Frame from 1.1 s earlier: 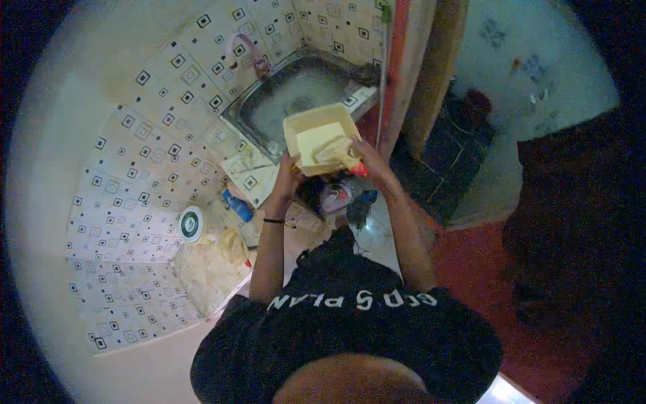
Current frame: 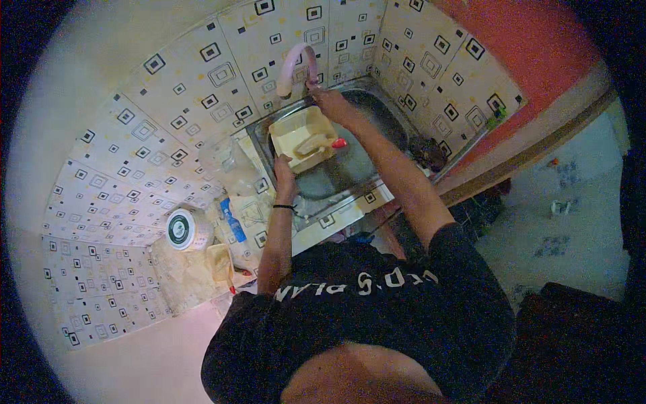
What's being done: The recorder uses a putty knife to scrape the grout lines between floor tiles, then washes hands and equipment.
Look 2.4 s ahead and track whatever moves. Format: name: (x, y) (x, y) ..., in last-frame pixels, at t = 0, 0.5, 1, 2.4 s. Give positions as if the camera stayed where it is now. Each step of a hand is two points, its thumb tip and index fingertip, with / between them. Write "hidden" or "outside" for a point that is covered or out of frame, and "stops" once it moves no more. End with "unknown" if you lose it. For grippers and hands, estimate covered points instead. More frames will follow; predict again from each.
paintbrush with red-tipped handle: (318, 144) (306, 134) (310, 138) (302, 145)
left hand: (288, 158)/(292, 158) (282, 146)/(285, 142) (283, 146)/(287, 147) (284, 145)/(279, 138)
right hand: (313, 99)/(311, 89) (304, 104)/(304, 97) (318, 141)/(326, 125) (308, 147)/(310, 138)

